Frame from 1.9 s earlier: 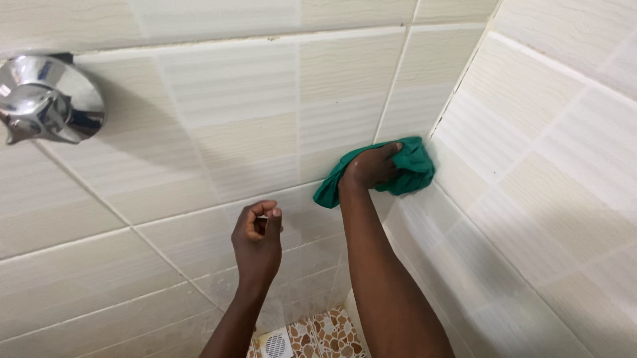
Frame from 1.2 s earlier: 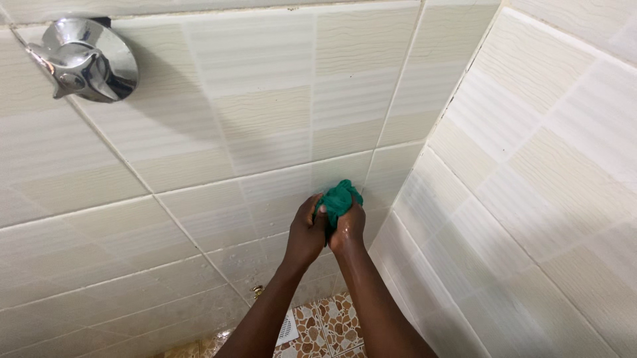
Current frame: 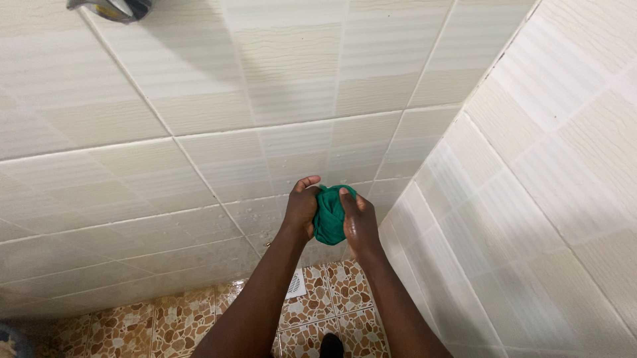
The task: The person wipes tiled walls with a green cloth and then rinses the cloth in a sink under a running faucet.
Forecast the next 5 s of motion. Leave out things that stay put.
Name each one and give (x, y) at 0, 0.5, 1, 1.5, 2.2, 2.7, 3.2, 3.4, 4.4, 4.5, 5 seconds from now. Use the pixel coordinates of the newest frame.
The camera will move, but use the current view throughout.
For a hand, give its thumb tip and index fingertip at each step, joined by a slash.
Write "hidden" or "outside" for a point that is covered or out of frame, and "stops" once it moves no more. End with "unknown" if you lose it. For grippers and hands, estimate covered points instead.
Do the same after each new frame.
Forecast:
green cloth: (331, 214) (344, 194) (321, 195) (324, 209) (327, 206) (329, 205) (325, 232) (322, 247) (323, 190) (326, 188) (329, 189)
left hand: (317, 187)/(319, 179) (340, 201)/(340, 184) (325, 188)/(332, 195) (339, 218)/(342, 211) (338, 224)/(329, 193) (335, 216)/(333, 213) (322, 184)/(338, 232) (341, 191)/(342, 226) (321, 182)/(323, 184) (325, 184)/(324, 179) (302, 180)/(303, 175)
right hand: (341, 189)/(332, 203) (363, 181)/(347, 182) (312, 227)/(319, 208) (330, 227)/(331, 193) (337, 221)/(341, 211) (340, 221)/(336, 188) (331, 229)/(335, 216) (334, 223)/(343, 224) (334, 195)/(340, 187) (334, 193)/(338, 187) (361, 184)/(356, 190)

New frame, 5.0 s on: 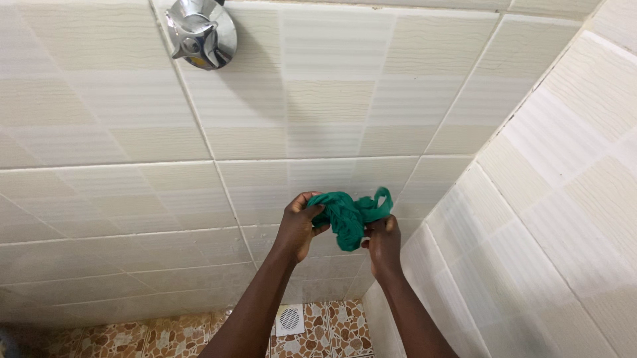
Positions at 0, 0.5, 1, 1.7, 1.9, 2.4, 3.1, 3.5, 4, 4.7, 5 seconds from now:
green cloth: (346, 216) (337, 227) (339, 239) (316, 232) (313, 230) (308, 194) (341, 12) outside outside outside outside
left hand: (322, 204)/(324, 199) (322, 203)/(325, 199) (316, 208)/(314, 204) (299, 193)/(311, 203) (301, 192)/(310, 202) (291, 175)/(301, 179) (303, 166)/(302, 168) (278, 165)/(279, 171) (337, 117)/(325, 88) (227, 79)/(285, 75) (253, 89)/(306, 74)
right hand: (378, 215)/(372, 220) (362, 215)/(344, 211) (363, 222)/(345, 226) (325, 235)/(338, 219) (315, 235)/(320, 220) (311, 197)/(317, 180) (303, 64)/(292, 13) outside outside outside outside

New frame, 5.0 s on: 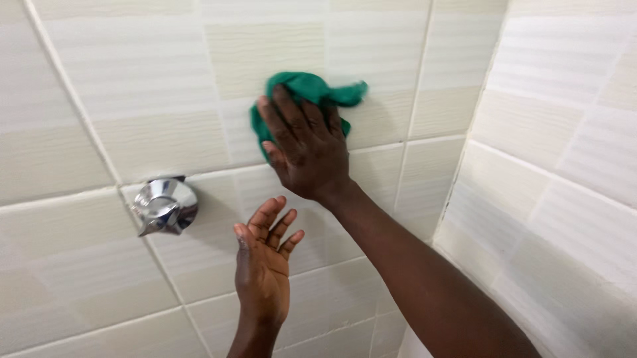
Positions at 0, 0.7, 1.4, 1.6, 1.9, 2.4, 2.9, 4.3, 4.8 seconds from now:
green cloth: (302, 104) (375, 101) (387, 2) outside outside outside outside hidden outside
left hand: (234, 228)/(274, 201) (309, 203)/(345, 190) (405, 159)/(382, 116) (400, 149)/(390, 109) (375, 114)/(368, 67) (369, 77)/(359, 21) (446, 69)/outside (429, 87)/(397, 1) (436, 15)/outside
right hand: (268, 135)/(267, 94) (340, 131)/(349, 92) (340, 55)/outside outside (412, 13)/outside outside outside unknown

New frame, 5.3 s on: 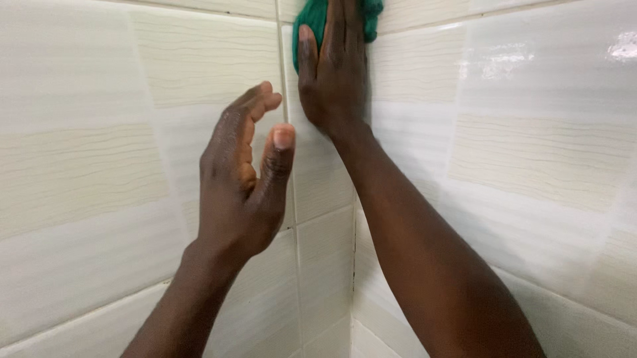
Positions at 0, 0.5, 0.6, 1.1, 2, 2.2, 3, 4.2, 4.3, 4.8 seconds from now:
green cloth: (328, 22) (349, 141) (345, 140) (347, 127) (321, 220) (335, 232) (364, 190) (380, 114) (384, 115) (374, 98)
left hand: (289, 136)/(276, 102) (352, 163)/(332, 134) (352, 165)/(331, 136) (304, 190)/(286, 158) (255, 281)/(275, 264) (252, 284)/(282, 267) (268, 320)/(308, 300) (357, 198)/(349, 164) (361, 166)/(355, 140) (389, 100)/(365, 76)
right hand: (305, 36)/outside (315, 162)/(345, 131) (311, 167)/(338, 134) (323, 148)/(346, 115) (297, 241)/(319, 211) (306, 252)/(331, 221) (344, 228)/(338, 188) (352, 164)/(352, 112) (360, 164)/(358, 116) (385, 186)/(380, 132)

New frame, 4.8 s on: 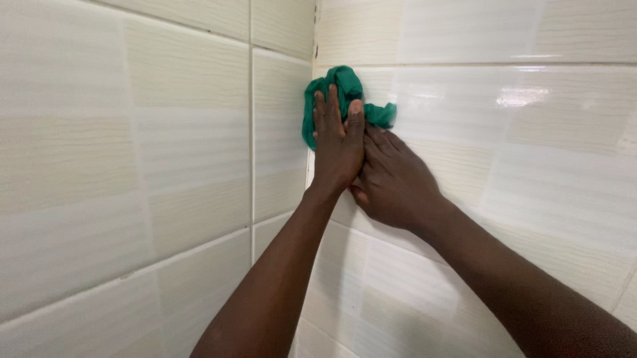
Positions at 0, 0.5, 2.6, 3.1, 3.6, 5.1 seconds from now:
green cloth: (340, 102) (376, 18) outside outside outside outside
left hand: (357, 102)/(331, 85) (406, 28)/outside outside outside outside outside
right hand: (348, 180)/(346, 131) (422, 179)/(433, 152) outside outside outside (578, 36)/outside

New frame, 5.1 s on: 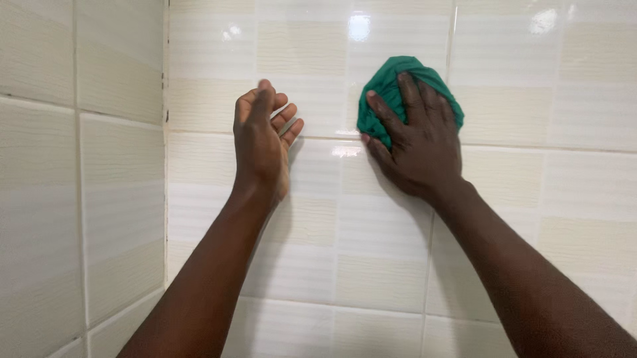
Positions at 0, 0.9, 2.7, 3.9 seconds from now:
green cloth: (408, 99) (325, 116) (443, 36) (391, 91)
left hand: (264, 86)/(274, 91) (203, 89)/(250, 93) (193, 101)/(276, 89) (163, 85)/(247, 80)
right hand: (364, 135)/(370, 89) (287, 160)/(288, 117) (402, 33)/outside (350, 113)/(365, 64)

